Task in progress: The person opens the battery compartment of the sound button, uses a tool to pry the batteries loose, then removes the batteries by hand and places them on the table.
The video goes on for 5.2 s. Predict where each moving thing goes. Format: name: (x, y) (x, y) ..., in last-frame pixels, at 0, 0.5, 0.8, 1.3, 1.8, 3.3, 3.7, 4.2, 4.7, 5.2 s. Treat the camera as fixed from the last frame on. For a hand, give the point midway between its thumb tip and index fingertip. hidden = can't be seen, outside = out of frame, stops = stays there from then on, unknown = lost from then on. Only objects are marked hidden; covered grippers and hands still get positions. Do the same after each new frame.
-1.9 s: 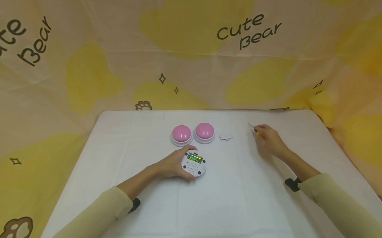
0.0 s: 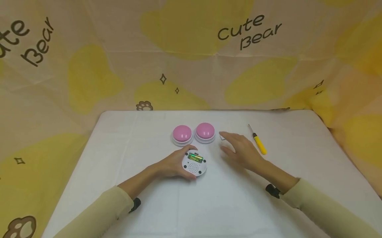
green battery: (196, 156) (196, 156) (196, 156) (197, 156) (197, 155) (209, 143) (221, 131) (225, 129) (224, 132) (224, 132)
right hand: (218, 142) (204, 151) (200, 154) (198, 156) (197, 155) (210, 140) (223, 128) (228, 124) stops

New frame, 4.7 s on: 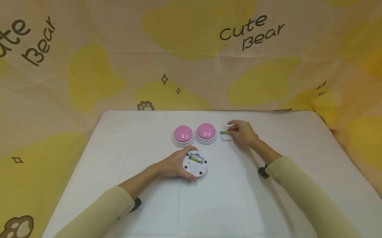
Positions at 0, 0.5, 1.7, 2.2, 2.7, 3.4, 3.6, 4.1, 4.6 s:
green battery: (195, 159) (195, 159) (193, 158) (193, 159) (193, 158) (203, 144) (212, 136) (225, 125) (225, 128)
right hand: (226, 128) (227, 126) (192, 156) (191, 158) (191, 159) (201, 145) (210, 135) (223, 123) (224, 125)

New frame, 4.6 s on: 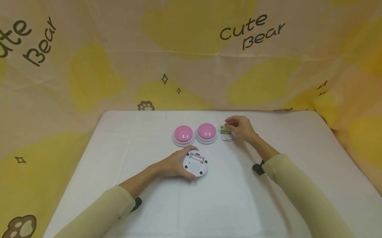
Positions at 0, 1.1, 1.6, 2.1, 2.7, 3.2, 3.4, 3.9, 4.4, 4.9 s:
pink and white sound button: (196, 163) (192, 162) (180, 141) (162, 129) (162, 133) (161, 134) (158, 134) stops
left hand: (196, 165) (194, 163) (179, 141) (159, 128) (158, 132) (159, 132) (163, 130) (181, 132) (185, 133) (186, 134)
right hand: (224, 125) (224, 128) (224, 127) (229, 122) (216, 132) (210, 138) (206, 140) (199, 146) stops

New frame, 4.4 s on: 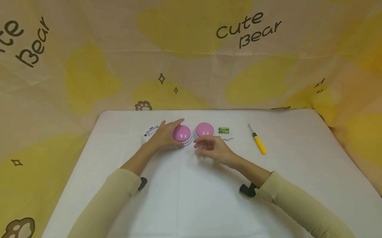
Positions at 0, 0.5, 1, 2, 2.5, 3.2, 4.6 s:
pink and white sound button: (182, 135) (183, 136) (186, 134) (189, 145) (191, 152) (191, 157) (191, 158)
left hand: (182, 133) (183, 134) (184, 132) (190, 144) (190, 152) (190, 159) (190, 160)
right hand: (193, 148) (195, 147) (200, 142) (196, 146) (196, 152) (194, 154) (192, 154)

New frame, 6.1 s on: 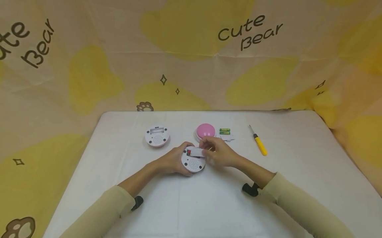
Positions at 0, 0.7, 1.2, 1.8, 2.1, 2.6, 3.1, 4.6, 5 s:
yellow-handled screwdriver: (258, 141) (258, 141) (258, 141) (258, 141) (258, 141) (258, 141) (255, 136) (233, 141) (225, 148)
white battery cover: (197, 153) (228, 151) stops
right hand: (199, 150) (228, 148) (229, 150) (229, 149) (238, 136) (248, 139) (252, 142) (228, 142) (219, 150)

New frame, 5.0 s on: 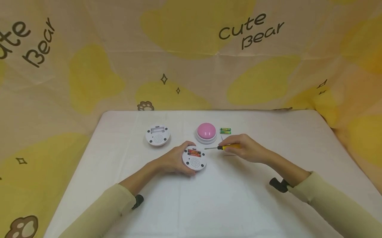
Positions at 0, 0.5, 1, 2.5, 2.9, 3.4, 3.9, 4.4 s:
yellow-handled screwdriver: (224, 147) (220, 149) (217, 149) (219, 152) stops

